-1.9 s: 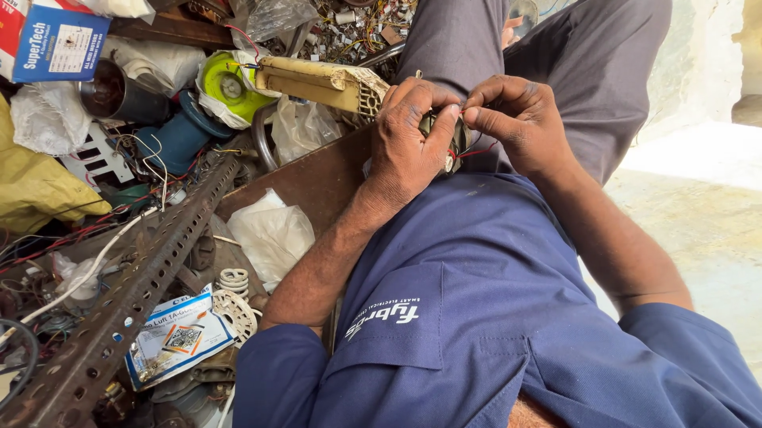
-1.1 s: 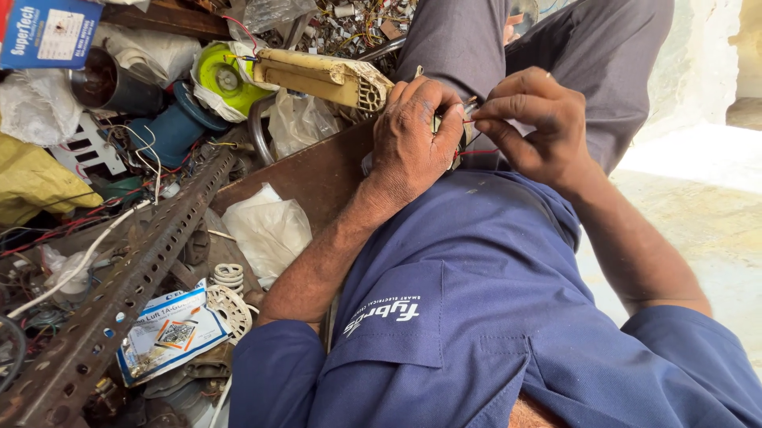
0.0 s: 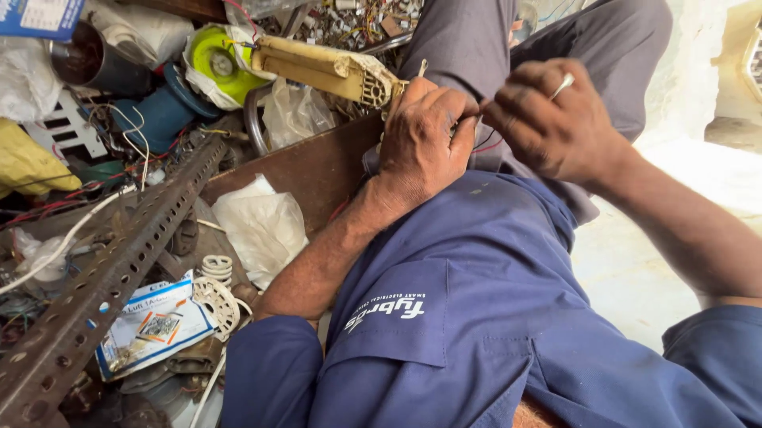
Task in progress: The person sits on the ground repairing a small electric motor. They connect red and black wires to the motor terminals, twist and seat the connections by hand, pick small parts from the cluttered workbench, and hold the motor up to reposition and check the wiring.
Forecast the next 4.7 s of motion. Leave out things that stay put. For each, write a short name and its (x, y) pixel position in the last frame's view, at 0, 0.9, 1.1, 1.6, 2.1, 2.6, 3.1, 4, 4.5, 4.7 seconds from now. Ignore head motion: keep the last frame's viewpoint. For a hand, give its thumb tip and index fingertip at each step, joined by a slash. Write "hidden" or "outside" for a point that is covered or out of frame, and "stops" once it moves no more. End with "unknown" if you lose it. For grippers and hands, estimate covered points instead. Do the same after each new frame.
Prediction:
fan motor with cream stand arm and wires: (452, 131) (454, 131) (454, 129) (455, 129) (444, 136) (462, 132) (460, 132) (467, 122) (460, 133) (459, 133)
left hand: (476, 121)/(467, 116) (475, 121)/(468, 116) (475, 121)/(467, 118) (472, 127)/(463, 117) (397, 90)/(418, 68) (455, 118)/(448, 113) (436, 127)/(432, 102) (481, 123)/(476, 70) (483, 122)/(478, 113) (483, 124)/(478, 114)
right hand: (492, 119)/(491, 94) (489, 105)/(493, 92) (494, 110)/(494, 104) (489, 111)/(487, 101) (510, 79)/(511, 61) (500, 104)/(508, 81) (505, 94)/(507, 94) (517, 152)/(521, 145) (524, 114)/(534, 105) (523, 110)/(521, 94)

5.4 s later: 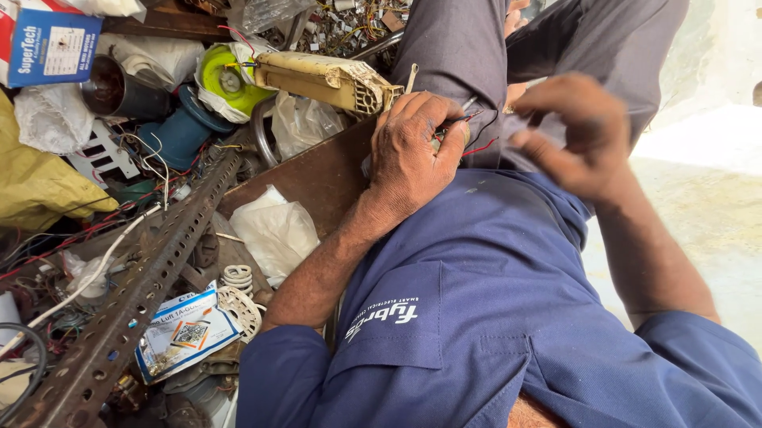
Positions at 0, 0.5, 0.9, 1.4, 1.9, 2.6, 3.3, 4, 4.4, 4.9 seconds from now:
fan motor with cream stand arm and wires: (438, 138) (440, 141) (442, 145) (443, 141) (442, 142) (441, 139) (442, 137) (440, 136) (437, 133) (409, 138)
left hand: (461, 125)/(455, 118) (463, 132)/(460, 122) (467, 141)/(461, 121) (461, 132)/(454, 126) (463, 130)/(457, 125) (464, 129)/(462, 123) (464, 131)/(459, 124) (462, 128)/(456, 124) (457, 126)/(451, 118) (457, 132)/(403, 66)
right hand: (519, 117)/(531, 94) (467, 137)/(473, 124) (467, 119)/(478, 112) (470, 131)/(475, 125) (478, 123)/(481, 121) (482, 128)/(481, 118) (475, 137)/(486, 129) (481, 119)/(484, 105) (496, 116)/(496, 103) (512, 121)/(525, 82)

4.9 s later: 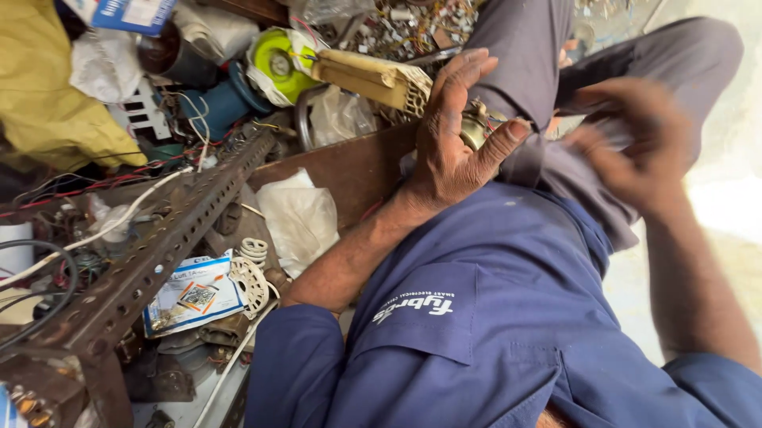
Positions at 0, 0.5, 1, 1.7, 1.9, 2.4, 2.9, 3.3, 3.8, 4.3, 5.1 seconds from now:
fan motor with cream stand arm and wires: (474, 128) (495, 150) (478, 173) (448, 168) (439, 167) (433, 145) (545, 161) (554, 145) (580, 144) (596, 134) (585, 92)
left hand: (523, 130)/(485, 60) (512, 151)/(489, 79) (484, 88)/(475, 58) (440, 211)/(427, 129) (453, 210)/(426, 124) (445, 181)/(419, 104) (551, 200)/(541, 117) (550, 186)/(545, 102) (566, 183)/(565, 104) (548, 210)/(566, 118) outside
right hand: (566, 136)/(585, 102) (487, 199)/(491, 112) (487, 216)/(480, 131) (477, 201)/(477, 116) (484, 190)/(481, 121) (508, 146)/(494, 121) (554, 163)/(554, 138) (554, 158)/(556, 129) (569, 163)/(569, 106) (572, 184)/(604, 70) (575, 127)/(580, 54)

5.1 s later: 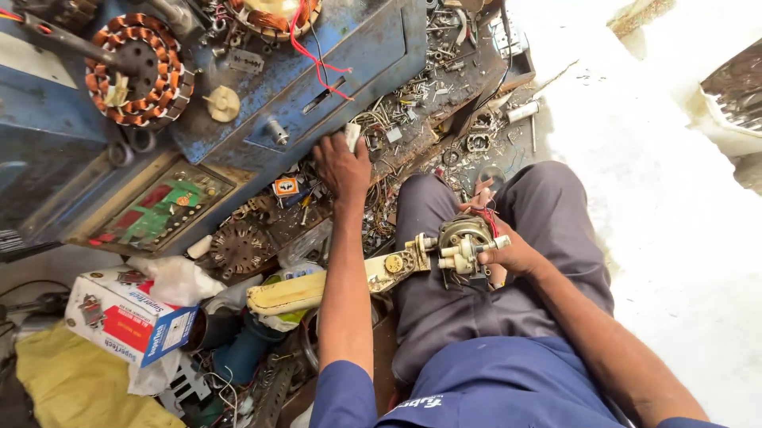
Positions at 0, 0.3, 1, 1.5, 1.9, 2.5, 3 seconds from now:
fan motor with cream stand arm and wires: (464, 246) (464, 245) (462, 283) (462, 283) (462, 283) (462, 283) (473, 244)
white cylindrical capacitor: (352, 136) (412, 167) (453, 222) (460, 232) (436, 228) (512, 186) (568, 155)
left hand: (363, 142)/(346, 141) (419, 180)/(414, 179) (461, 223)/(442, 221) (453, 233)/(435, 215) (448, 225)/(445, 221) (430, 204)/(428, 204) (459, 262)/(442, 230)
right hand: (480, 262)/(463, 208) (479, 260)/(459, 207) (470, 206)/(466, 207) (467, 198)/(464, 196) (464, 216)/(462, 210) (462, 209)/(463, 206) (570, 103)/(569, 109)

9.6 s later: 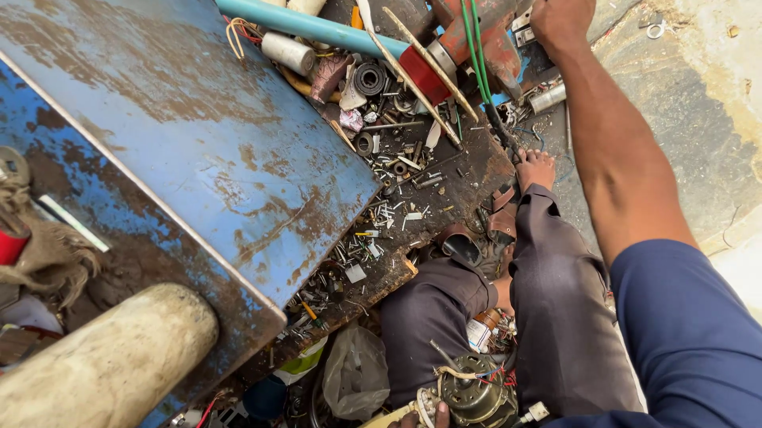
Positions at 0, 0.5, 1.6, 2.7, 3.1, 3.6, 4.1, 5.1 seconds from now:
fan motor with cream stand arm and wires: hidden (475, 411) (494, 408) outside outside outside outside (461, 422)
white cylindrical capacitor: hidden hidden (632, 343) outside outside outside outside hidden

